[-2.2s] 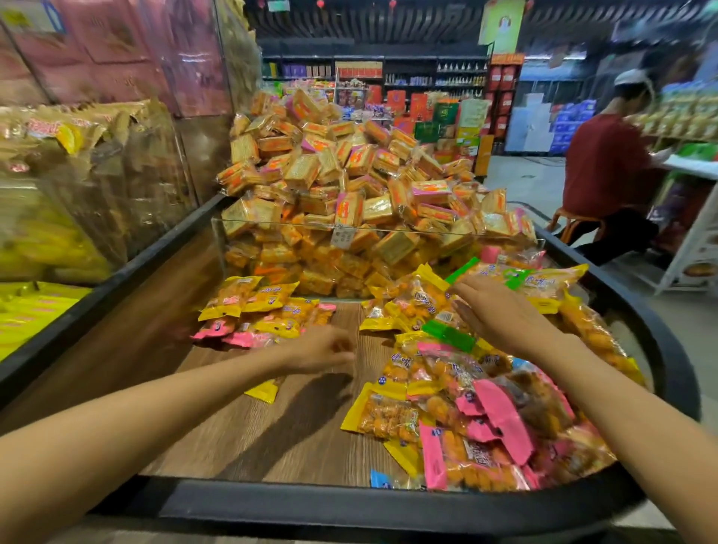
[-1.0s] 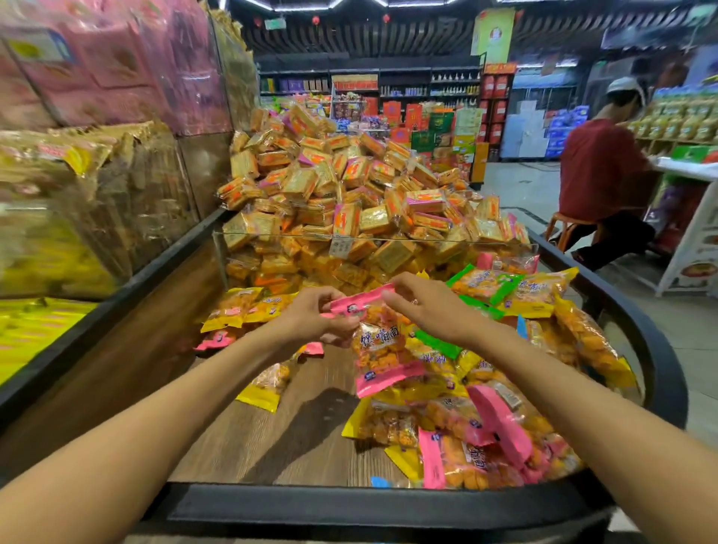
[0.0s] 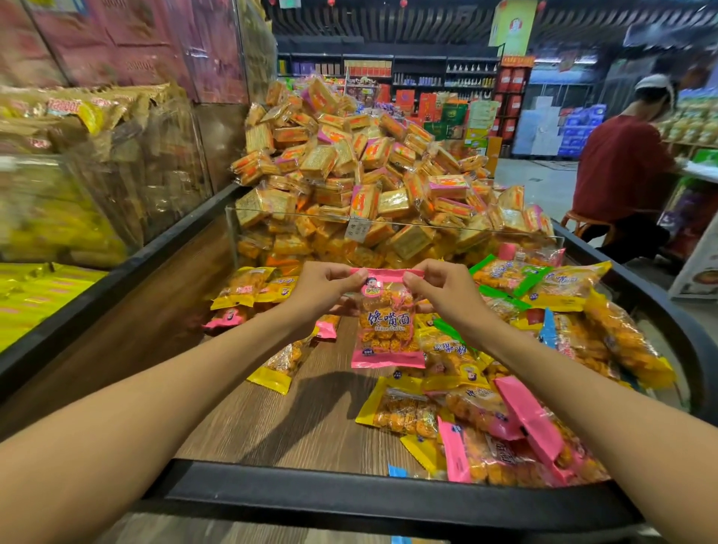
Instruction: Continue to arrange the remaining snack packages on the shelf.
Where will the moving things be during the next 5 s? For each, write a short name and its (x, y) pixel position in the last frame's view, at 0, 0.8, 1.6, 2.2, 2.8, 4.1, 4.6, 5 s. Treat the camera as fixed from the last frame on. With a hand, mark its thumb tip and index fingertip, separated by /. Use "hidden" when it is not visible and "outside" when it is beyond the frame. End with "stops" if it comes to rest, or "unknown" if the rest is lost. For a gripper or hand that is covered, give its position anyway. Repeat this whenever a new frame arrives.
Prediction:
pink-edged snack packet: (387, 319) (395, 289) (384, 279) (382, 310) (384, 314) (296, 331) (269, 344) (275, 340)
left hand: (368, 271)/(372, 278) (390, 324)/(387, 308) (377, 282)/(362, 271) (384, 285)/(390, 294) (377, 269)/(381, 286) (291, 334)/(280, 312) (254, 335)/(245, 329) (408, 346)/(398, 332)
right hand: (404, 274)/(404, 285) (424, 252)/(419, 261) (392, 319)/(397, 271) (397, 268)/(387, 282) (402, 267)/(392, 281) (413, 306)/(407, 291) (436, 316)/(426, 302) (428, 305)/(420, 294)

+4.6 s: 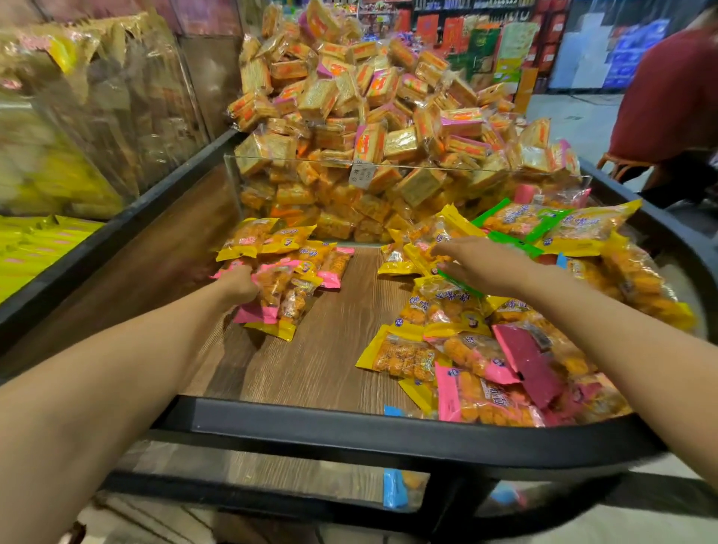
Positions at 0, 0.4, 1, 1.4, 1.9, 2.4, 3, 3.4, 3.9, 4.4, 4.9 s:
yellow-edged snack packet: (443, 306) (443, 306) (445, 308) (411, 288) (391, 267) (388, 269) (405, 261) (394, 254) (374, 240) (390, 236) (385, 230)
left hand: (258, 285)/(250, 279) (408, 294)/(400, 280) (462, 304)/(425, 297) (415, 285)/(389, 266) (397, 269)/(381, 236) (374, 218)/(380, 240) (392, 228)/(390, 248) (386, 247)/(383, 251) (388, 213)/(398, 229) (384, 217)/(396, 232) (375, 206)/(381, 223)
right hand: (438, 263)/(429, 249) (430, 251)/(422, 240) (448, 242)/(445, 232) (437, 244)/(436, 235) (400, 235)/(405, 251) (405, 227)/(407, 241) (426, 209)/(421, 227) (398, 251)/(392, 236) (383, 251)/(380, 222) (405, 219)/(392, 232) (402, 280)/(383, 236)

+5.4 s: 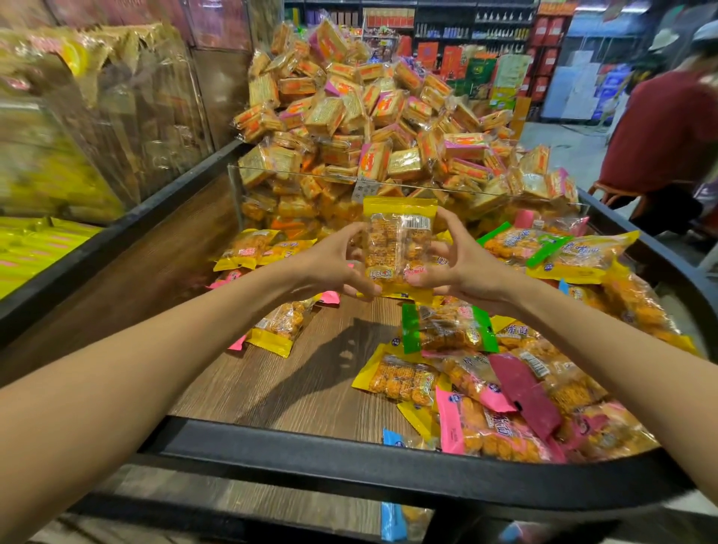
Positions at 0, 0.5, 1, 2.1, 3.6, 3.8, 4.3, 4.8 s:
yellow-edged snack packet: (398, 247) (353, 252) (285, 290) hidden hidden hidden hidden hidden
green-edged snack packet: (449, 328) (449, 328) (449, 328) (432, 289) (393, 262) (401, 245) (402, 235) (419, 265)
left hand: (379, 292)/(373, 227) (339, 241)/(335, 242) (267, 275)/(255, 281) (434, 286)/(421, 288) (375, 214)/(377, 237) (408, 283)/(389, 263) (406, 231)/(399, 234) (407, 245)/(417, 253)
right hand: (409, 284)/(421, 209) (420, 261)/(414, 259) (460, 261)/(457, 251) (466, 242)/(463, 236) (415, 309)/(410, 270) (421, 294)/(415, 254) (399, 285)/(403, 245) (442, 216)/(437, 238)

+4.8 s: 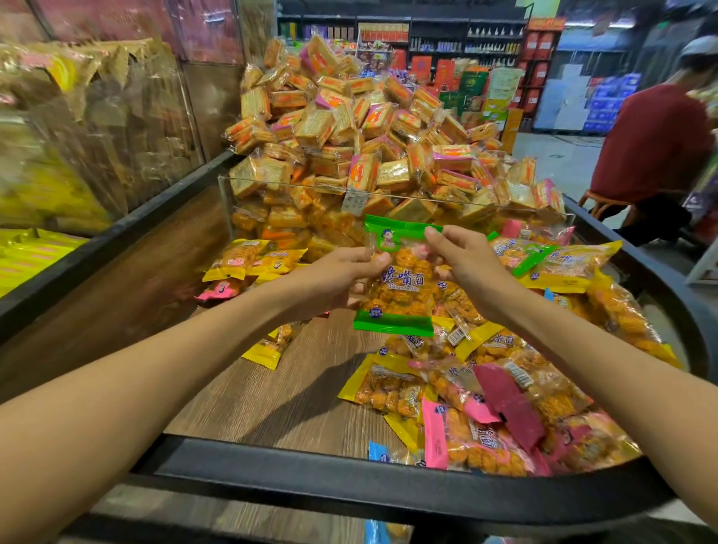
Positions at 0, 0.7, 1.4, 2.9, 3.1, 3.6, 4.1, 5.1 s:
green-edged snack packet: (399, 276) (378, 265) (368, 240) (253, 277) stops
yellow-edged snack packet: (417, 344) (417, 344) (417, 344) (433, 338) (419, 349) (398, 310) (385, 317) (367, 318)
left hand: (392, 255)/(401, 263) (354, 219)/(369, 237) (362, 252)/(347, 226) (419, 327)/(407, 322) (419, 342)/(411, 333) (393, 288)/(385, 295) (395, 292)/(392, 296) (374, 264)/(375, 270)
right hand: (425, 227)/(421, 248) (397, 312)/(385, 266) (400, 267)/(399, 255) (447, 262)/(444, 244) (444, 266)/(441, 245) (433, 266)/(427, 247) (397, 266)/(395, 279) (405, 267)/(400, 273)

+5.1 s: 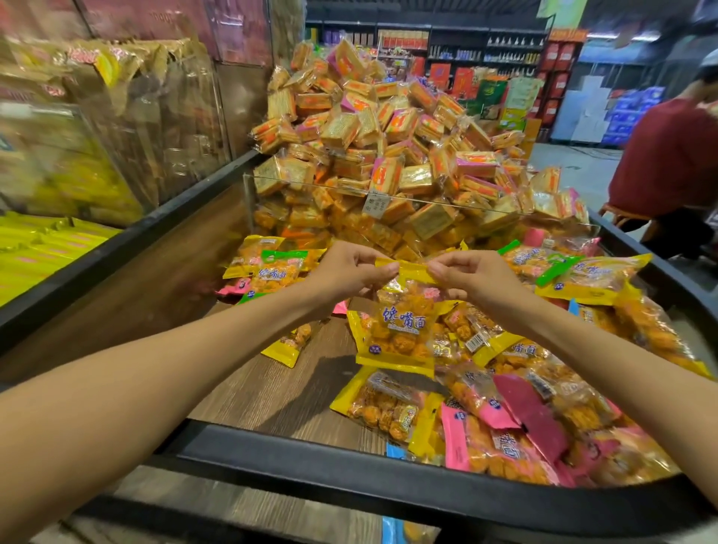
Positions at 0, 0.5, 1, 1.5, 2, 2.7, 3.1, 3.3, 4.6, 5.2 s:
yellow-edged snack packet: (402, 317) (401, 273) (415, 248) (385, 248) (420, 286) (405, 271) (332, 235) (280, 259) (274, 262) (274, 262)
yellow-edged snack packet: (362, 333) (362, 333) (362, 333) (362, 333) (362, 333) (362, 333) (362, 333) (362, 333) (432, 293) hidden
left hand: (399, 265)/(401, 272) (379, 226)/(382, 238) (393, 305)/(377, 286) (409, 227)/(418, 261) (410, 235)/(424, 266) (403, 235)/(401, 247) (334, 249)/(327, 234) (281, 263)/(270, 249) (403, 323)/(384, 311) (428, 254)/(413, 276)
right hand: (430, 270)/(424, 276) (405, 332)/(399, 311) (421, 303)/(436, 286) (395, 293)/(393, 246) (436, 242)/(434, 258) (432, 251)/(421, 261) (438, 272)/(432, 261) (447, 274)/(442, 257) (449, 282)/(444, 274) (447, 254)/(444, 261)

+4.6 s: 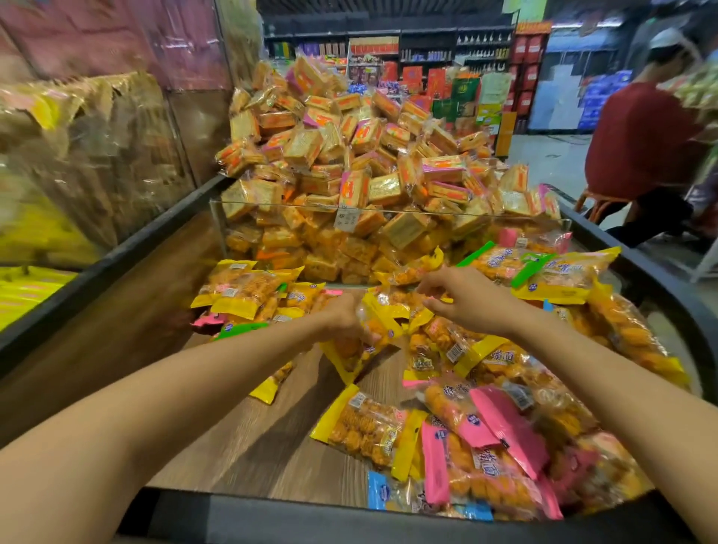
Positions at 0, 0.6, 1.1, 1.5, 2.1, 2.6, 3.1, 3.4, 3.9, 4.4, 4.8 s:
yellow-edged snack packet: (362, 335) (364, 332) (353, 335) (347, 300) (357, 278) (328, 280) (373, 315) (363, 315) (355, 280) (349, 275) (246, 278)
left hand: (381, 339)/(361, 328) (390, 273)/(379, 295) (367, 265)/(368, 294) (345, 244)/(352, 267) (365, 321)/(358, 282) (363, 245)/(376, 259) (373, 254)/(389, 280) (362, 254)/(371, 277) (373, 266)/(366, 261) (352, 282)/(341, 258) (244, 274)/(237, 260)
right hand: (420, 296)/(415, 286) (412, 269)/(410, 276) (404, 268)/(401, 275) (396, 342)/(378, 304) (397, 317)/(386, 276) (369, 295)/(359, 257) (405, 253)/(410, 282) (403, 255)/(397, 281) (385, 329)/(372, 280) (382, 316)/(379, 274) (405, 305)/(401, 278)

